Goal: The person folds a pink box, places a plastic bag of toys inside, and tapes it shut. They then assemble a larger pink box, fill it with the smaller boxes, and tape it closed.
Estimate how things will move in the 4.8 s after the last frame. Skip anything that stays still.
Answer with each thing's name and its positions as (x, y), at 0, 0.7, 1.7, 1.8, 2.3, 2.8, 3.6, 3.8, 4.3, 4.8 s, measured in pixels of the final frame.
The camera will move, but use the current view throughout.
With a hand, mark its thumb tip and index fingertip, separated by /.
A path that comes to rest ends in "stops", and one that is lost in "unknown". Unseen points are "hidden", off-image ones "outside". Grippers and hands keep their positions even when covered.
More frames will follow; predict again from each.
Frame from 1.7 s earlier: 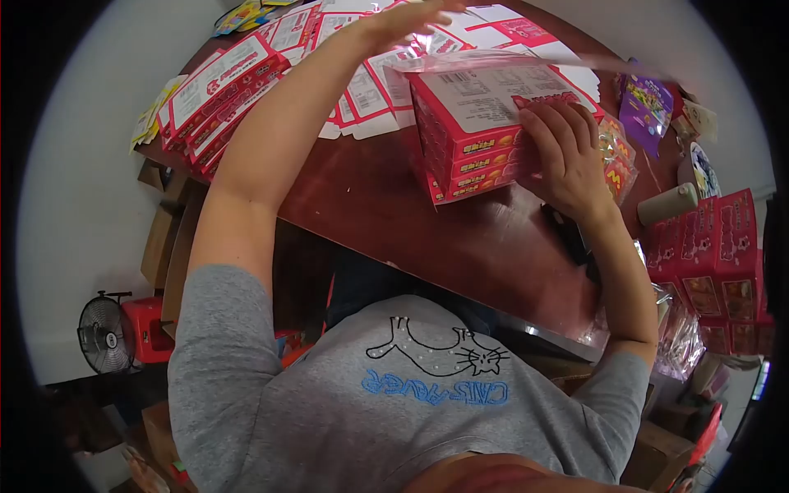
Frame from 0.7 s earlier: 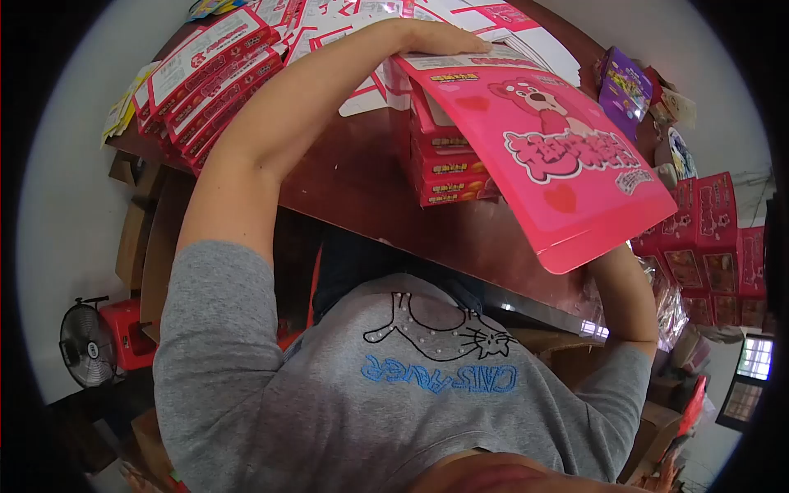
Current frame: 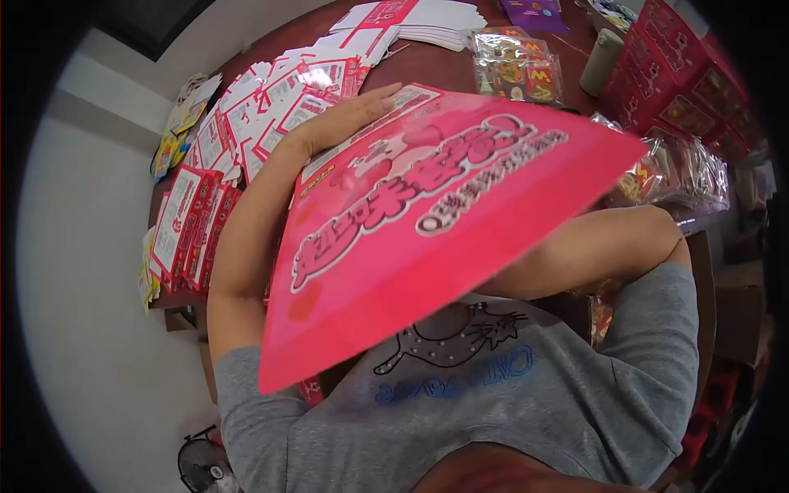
pink display box with bear lid: (425, 216) (413, 186) (394, 160) (399, 162) (407, 163) (399, 178) (405, 174) (390, 176) (358, 170) (357, 168)
stack of slim pink candy boxes: (380, 164) (381, 158) (380, 128) (380, 128) hidden hidden hidden hidden hidden hidden
black tape dispenser: (524, 140) (524, 140) (524, 140) (524, 140) (524, 140) (524, 140) (524, 140) (521, 135) (435, 124) (433, 124)
left hand: (392, 100)/(398, 86) (311, 91)/(310, 71) (358, 162)/(332, 139) (331, 153)/(312, 139) (340, 172)/(336, 142) (390, 228)/(388, 191) (424, 211)/(428, 199) (407, 213)/(408, 203) (395, 186)/(384, 178) (399, 180)/(389, 175)
right hand: (406, 247)/(370, 216) (407, 167)/(329, 136) (416, 106)/(421, 90) (416, 106)/(423, 88) (457, 148)/(427, 108) (469, 184)/(446, 169) (475, 192)/(462, 167) (510, 148)/(523, 93) (432, 109)/(454, 84) (463, 107)/(458, 112)

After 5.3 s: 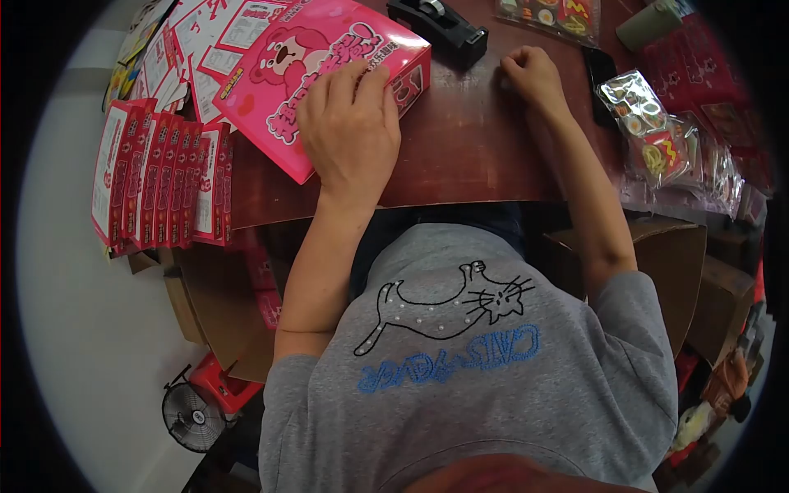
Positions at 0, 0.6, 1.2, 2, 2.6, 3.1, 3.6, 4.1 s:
pink display box with bear lid: (323, 80) (318, 81) (324, 79) (298, 102) (325, 93) (158, 352) (217, 291) (264, 223)
left hand: (385, 88)/(379, 72) (389, 87)/(406, 56) (329, 153)/(318, 142) (314, 174)/(286, 161) (272, 34)/(265, 54) (76, 407)/(76, 360) (206, 318)/(224, 301) (276, 245)/(287, 235)
right hand: (498, 61)/(505, 57) (419, 60)/(434, 45) (468, 20)/(463, 29) (323, 163)/(333, 130) (401, 122)/(401, 103) (145, 331)/(101, 256) (276, 239)/(241, 234) (278, 246)/(251, 224)

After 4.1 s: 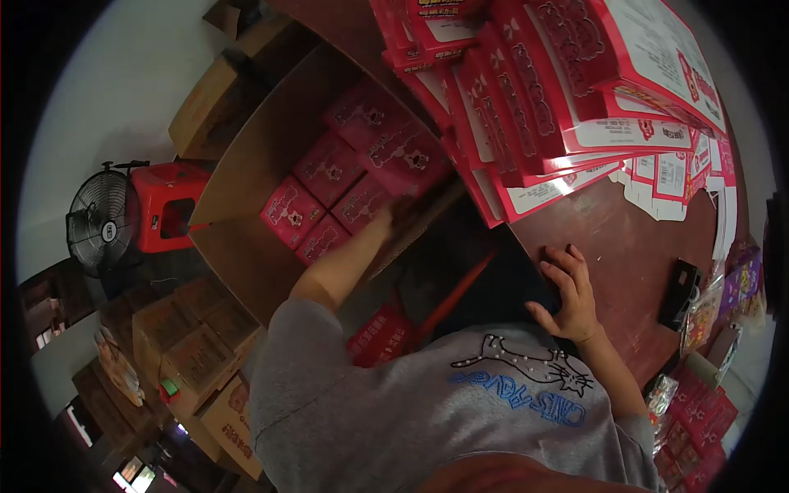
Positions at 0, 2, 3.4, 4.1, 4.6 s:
pink display box with white interior: hidden hidden (685, 348) (638, 338) (653, 340)
left hand: (395, 189)/(407, 190) (697, 362)/(705, 320) (711, 274)/(705, 273) (665, 370)/(688, 307) (659, 327)/(667, 301)

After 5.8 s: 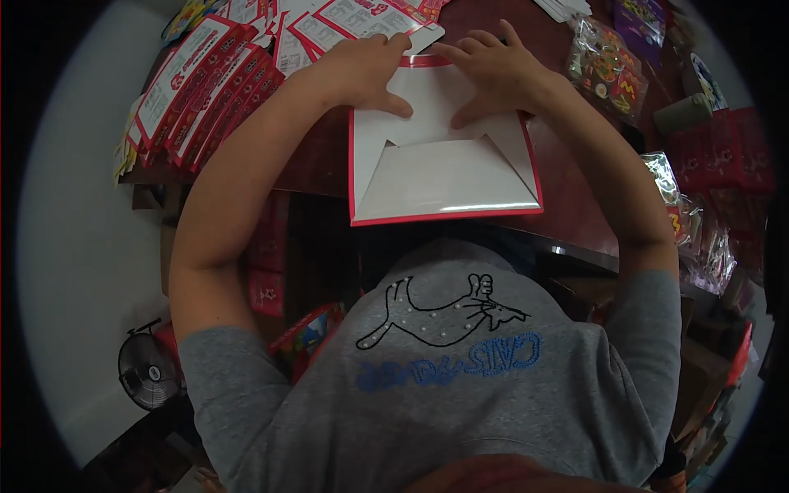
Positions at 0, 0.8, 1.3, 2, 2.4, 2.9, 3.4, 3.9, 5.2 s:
pink display box with white interior: (441, 142) (418, 74) (406, 94) (406, 94) (406, 94) (406, 94) (406, 94) (406, 94) (416, 88)
stack of five slim pink candy boxes: (191, 89) (191, 89) (199, 96) (190, 120) (196, 125) (573, 174) (579, 191) (587, 183) (643, 140)
left hand: (400, 96)/(394, 53) (355, 160)/(361, 144) (134, 145)/(168, 135) (130, 157)/(159, 129) (129, 160)/(160, 126) (395, 75)/(488, 85) (484, 133)/(500, 178) (553, 225)/(535, 157) (345, 63)/(348, 36)
right hand: (462, 102)/(438, 63) (477, 149)/(457, 134) (210, 28)/(229, 14) (197, 79)/(216, 58) (169, 140)/(172, 102) (540, 162)/(511, 67) (590, 165)/(586, 127) (581, 225)/(607, 136) (650, 160)/(673, 81)

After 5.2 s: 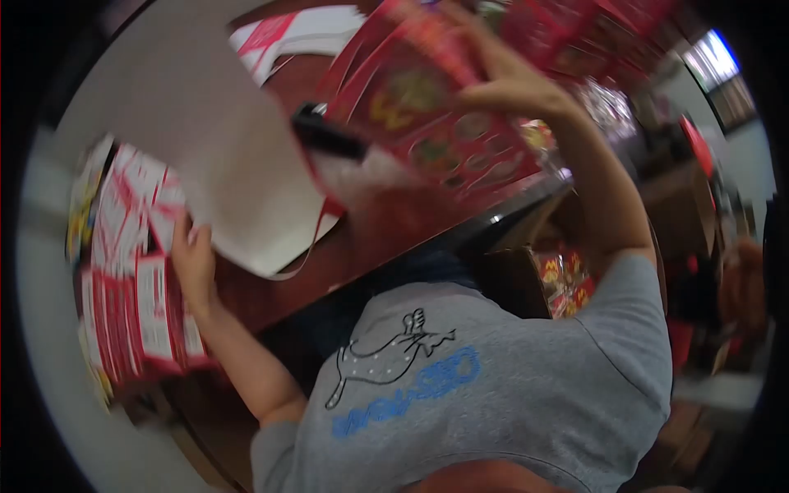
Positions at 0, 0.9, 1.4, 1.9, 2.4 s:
pink display box with white interior: (265, 203) (297, 203) (273, 237) (249, 271) (249, 271)
stack of five slim pink candy boxes: (425, 105) (269, 197) (260, 231) (240, 263) (240, 263)
small stack of slim pink candy boxes: (153, 308) (153, 308) (153, 308) (159, 320) (160, 330)
left hand: (204, 223)/(194, 200) (257, 294)/(286, 283) (231, 290)/(259, 269) (144, 366)/(174, 345) (159, 372)/(167, 354)
right hand: (445, 112)/(423, 29) (250, 189)/(246, 163) (218, 187)/(227, 168) (150, 297)/(167, 283) (141, 312)/(150, 292)

